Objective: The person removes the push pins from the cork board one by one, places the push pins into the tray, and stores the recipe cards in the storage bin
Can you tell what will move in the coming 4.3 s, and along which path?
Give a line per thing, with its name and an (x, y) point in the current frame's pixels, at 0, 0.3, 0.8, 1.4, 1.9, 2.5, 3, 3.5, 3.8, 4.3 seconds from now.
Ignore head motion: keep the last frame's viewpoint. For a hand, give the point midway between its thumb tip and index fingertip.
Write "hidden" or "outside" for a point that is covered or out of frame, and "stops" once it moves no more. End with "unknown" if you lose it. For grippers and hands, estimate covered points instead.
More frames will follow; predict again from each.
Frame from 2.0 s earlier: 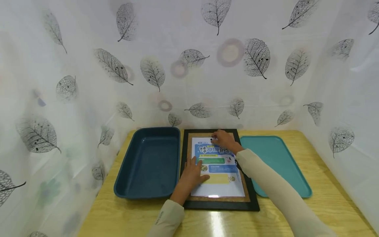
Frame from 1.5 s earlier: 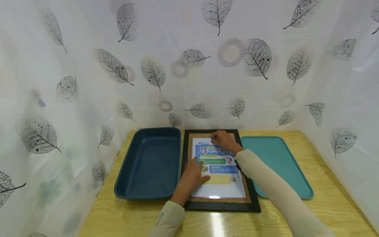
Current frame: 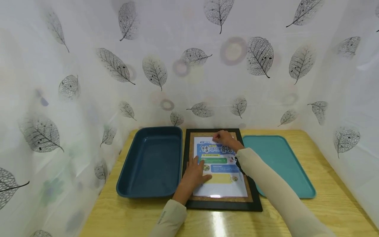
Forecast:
black push pin: (213, 139) (213, 139) (213, 139) (216, 138) (222, 135) (234, 134) (238, 134) (243, 135) (245, 136) (246, 137)
right hand: (214, 140) (214, 140) (214, 141) (216, 139) (223, 136) (235, 135) (239, 134) (244, 135) (246, 136) (248, 139)

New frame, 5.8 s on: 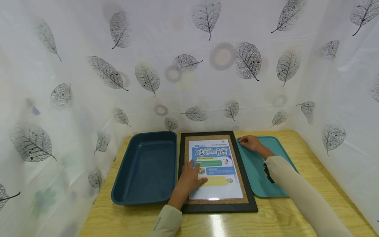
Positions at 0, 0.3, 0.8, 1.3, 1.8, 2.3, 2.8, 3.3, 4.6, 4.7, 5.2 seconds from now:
right hand: (240, 143) (240, 143) (239, 141) (235, 140) (230, 140) (227, 141) (224, 141) stops

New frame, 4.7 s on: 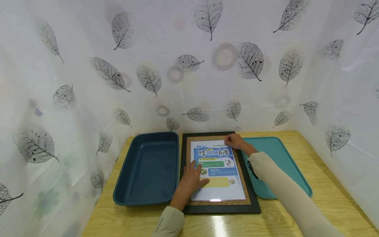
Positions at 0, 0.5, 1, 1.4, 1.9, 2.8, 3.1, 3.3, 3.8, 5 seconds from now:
white push pin: (225, 142) (225, 142) (225, 141) (225, 142) (225, 141) (225, 141) (225, 141) (226, 140) (229, 139) (239, 140)
right hand: (225, 143) (225, 143) (226, 143) (225, 143) (225, 143) (226, 142) (226, 142) (227, 141) (229, 140) (239, 140)

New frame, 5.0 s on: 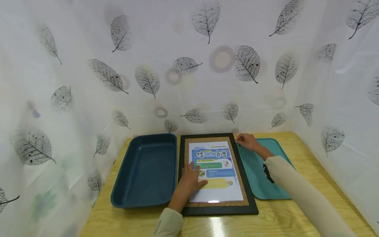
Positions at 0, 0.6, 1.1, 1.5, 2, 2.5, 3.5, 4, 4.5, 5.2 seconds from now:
white push pin: (236, 141) (239, 145) (241, 149) (242, 149) (242, 150) (242, 150) hidden hidden hidden hidden
right hand: (237, 141) (240, 146) (242, 149) (242, 150) (242, 150) (241, 150) (231, 154) (229, 156) (229, 158) (229, 161)

